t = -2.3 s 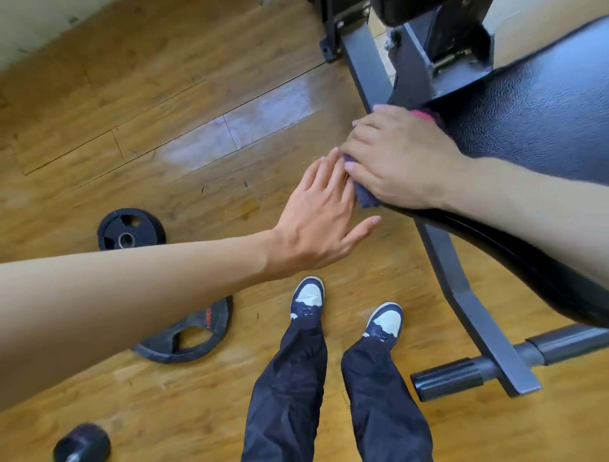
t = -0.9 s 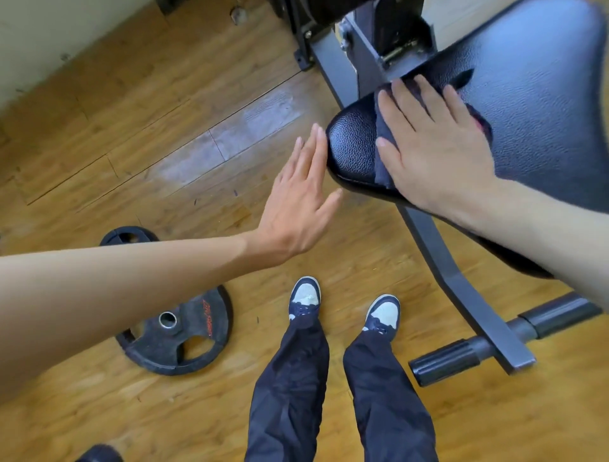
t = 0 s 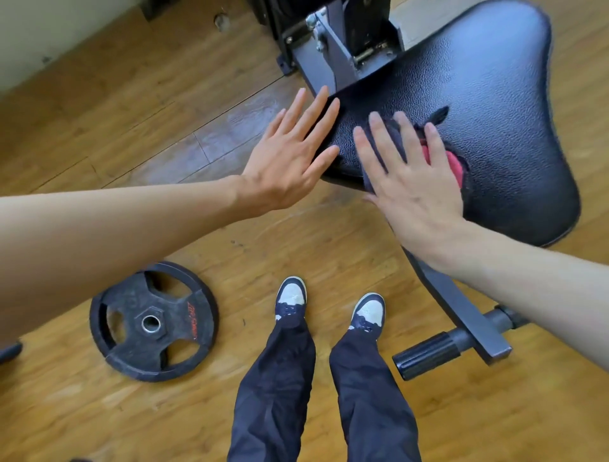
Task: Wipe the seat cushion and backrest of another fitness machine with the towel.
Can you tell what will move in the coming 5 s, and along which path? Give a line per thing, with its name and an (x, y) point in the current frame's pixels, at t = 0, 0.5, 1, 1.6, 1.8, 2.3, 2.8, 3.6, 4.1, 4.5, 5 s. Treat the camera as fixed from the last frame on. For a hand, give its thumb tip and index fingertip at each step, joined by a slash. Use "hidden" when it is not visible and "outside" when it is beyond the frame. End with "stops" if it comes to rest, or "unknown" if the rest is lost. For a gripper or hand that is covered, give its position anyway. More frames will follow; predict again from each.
dark gray and pink towel: (414, 160) (483, 188) (501, 192) (464, 196) (415, 170) (362, 152) (316, 134) (420, 76) (435, 50) (450, 41) (455, 25)
left hand: (336, 148)/(334, 104) (326, 157)/(328, 113) (324, 158)/(325, 115) (325, 164)/(325, 112) (306, 163)/(288, 104) (277, 167)/(262, 115) (267, 162)/(253, 108) (393, 94)/(372, 43) (390, 145)/(380, 77) (390, 143)/(383, 77) (414, 123)/(399, 64)
right hand: (371, 192)/(364, 127) (426, 211)/(453, 143) (437, 221)/(480, 148) (438, 237)/(442, 157) (408, 195)/(386, 137) (353, 193)/(345, 125) (295, 162)/(309, 125) (395, 79)/(415, 44) (414, 51)/(434, 34) (431, 46)/(455, 20) (438, 19)/(461, 12)

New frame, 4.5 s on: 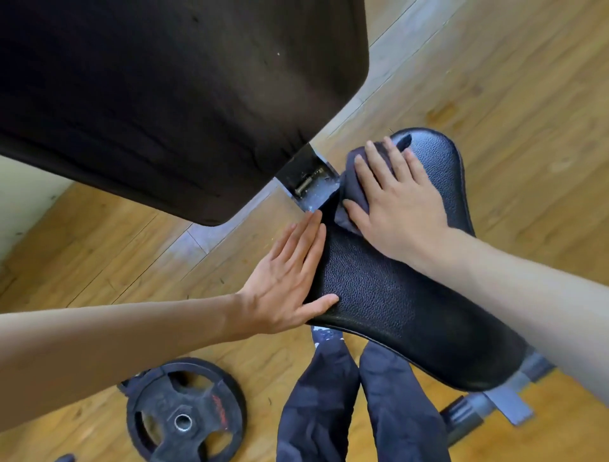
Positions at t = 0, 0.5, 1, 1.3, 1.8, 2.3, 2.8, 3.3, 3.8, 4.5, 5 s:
dark gray and pink towel: (369, 181) (374, 155) (378, 146) (417, 138) (414, 137) (431, 148) (456, 207) (463, 272) (473, 280) (506, 354) (496, 338)
left hand: (337, 288)/(318, 223) (355, 262)/(331, 204) (375, 228)/(347, 178) (419, 180)/(391, 136) (441, 176)/(398, 128) (447, 176)/(397, 128) (448, 182)/(401, 127) (452, 208)/(425, 150) (455, 224)/(429, 164) (473, 258)/(462, 200) (471, 259)/(469, 204)
right hand: (351, 196)/(371, 157) (355, 161)/(378, 138) (379, 137)/(393, 138) (422, 123)/(405, 124) (412, 114)/(409, 139) (433, 137)/(417, 145) (458, 201)/(461, 169) (467, 259)/(467, 223) (476, 269)/(454, 242) (498, 359)/(533, 325) (523, 354)/(536, 331)

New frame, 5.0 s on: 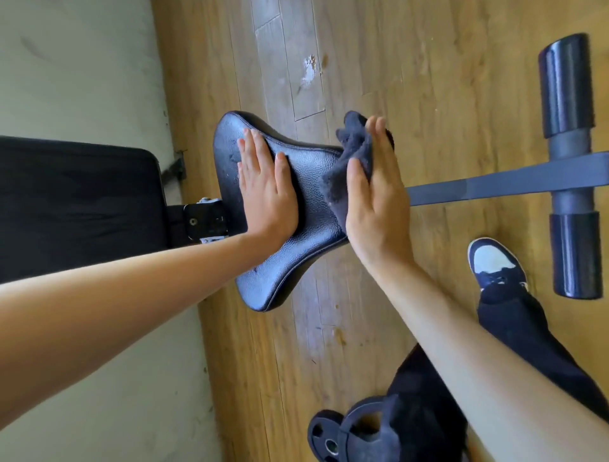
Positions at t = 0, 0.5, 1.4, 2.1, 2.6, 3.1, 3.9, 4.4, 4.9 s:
dark gray and pink towel: (350, 171) (345, 213) (269, 271) (261, 252) (221, 221) (97, 216) outside outside outside
left hand: (275, 155)/(251, 130) (278, 153)/(254, 130) (248, 273)/(229, 244) (245, 286)/(225, 262) (222, 289)/(213, 268) (61, 299)/(42, 257) outside outside outside
right hand: (361, 160)/(382, 128) (330, 229)/(354, 188) (285, 285)/(239, 261) (259, 271)/(244, 234) (209, 234)/(234, 216) (64, 192)/(83, 176) outside unknown

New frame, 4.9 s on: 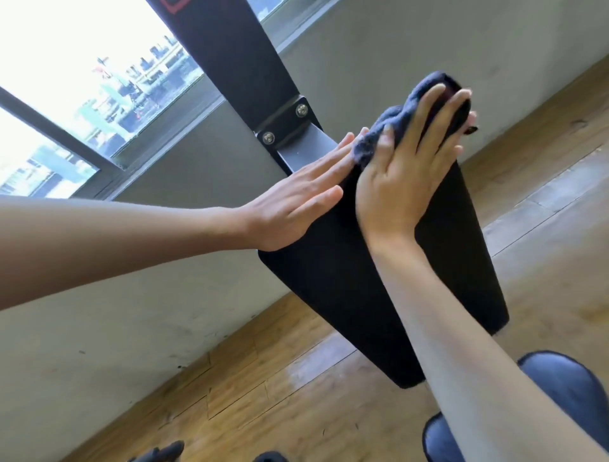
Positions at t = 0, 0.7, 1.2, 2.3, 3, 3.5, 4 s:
dark gray and pink towel: (414, 122) (413, 143) (411, 210) (427, 162) (424, 160) (418, 140) (426, 134)
left hand: (350, 183)/(357, 145) (357, 207)/(361, 147) (356, 207)/(359, 146) (384, 225)/(370, 139) (392, 230)/(371, 138) (389, 236)/(373, 140) (390, 233)/(359, 130)
right hand: (392, 133)/(441, 105) (396, 153)/(431, 110) (400, 225)/(428, 179) (401, 177)/(432, 134) (413, 169)/(427, 137) (405, 142)/(423, 104) (412, 141)/(422, 103)

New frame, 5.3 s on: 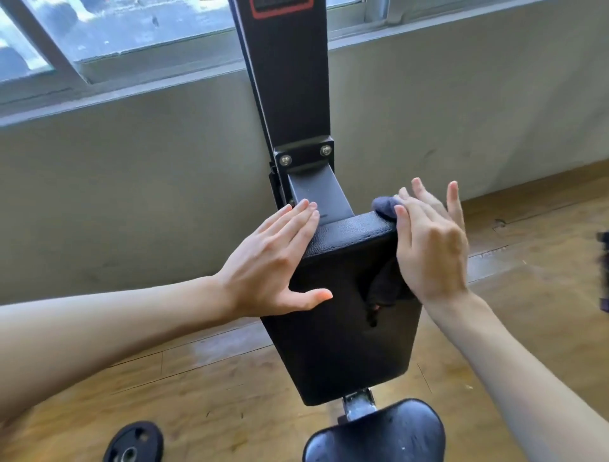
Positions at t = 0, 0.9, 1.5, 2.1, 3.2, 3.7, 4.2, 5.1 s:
dark gray and pink towel: (392, 250) (372, 235) (333, 285) (315, 244) (355, 246) (383, 245) (388, 255) (352, 264)
left hand: (334, 282)/(310, 210) (297, 297)/(279, 228) (287, 306)/(267, 231) (324, 239)/(329, 191) (309, 223)/(326, 217) (294, 274)/(282, 223) (294, 284)/(281, 225) (289, 281)/(278, 225)
right hand: (415, 200)/(409, 197) (358, 224)/(359, 210) (331, 236)/(327, 227) (318, 212)/(306, 177) (381, 228)/(389, 213) (391, 222)/(384, 209) (400, 213)/(391, 207) (333, 260)/(319, 225)

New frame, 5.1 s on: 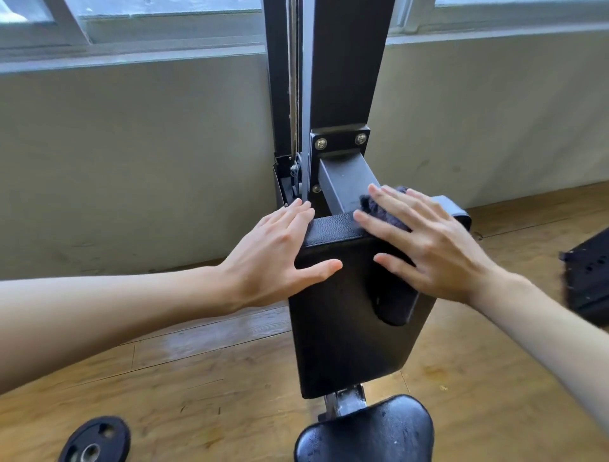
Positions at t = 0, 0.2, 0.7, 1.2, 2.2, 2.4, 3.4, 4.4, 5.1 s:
dark gray and pink towel: (395, 250) (414, 257) (405, 250) (346, 243) (441, 215) (465, 189) (419, 231) (370, 241) (443, 187)
left hand: (338, 260)/(314, 207) (336, 260)/(313, 208) (331, 268)/(305, 202) (318, 303)/(274, 209) (337, 280)/(304, 187) (344, 279)/(312, 188) (343, 289)/(299, 191) (302, 351)/(275, 240) (300, 320)/(280, 225)
right hand: (376, 244)/(362, 209) (416, 197)/(408, 190) (410, 197)/(404, 201) (327, 235)/(330, 205) (374, 216)/(376, 196) (441, 191)/(432, 196) (339, 201)/(357, 201) (304, 226)/(301, 220) (432, 198)/(425, 208)

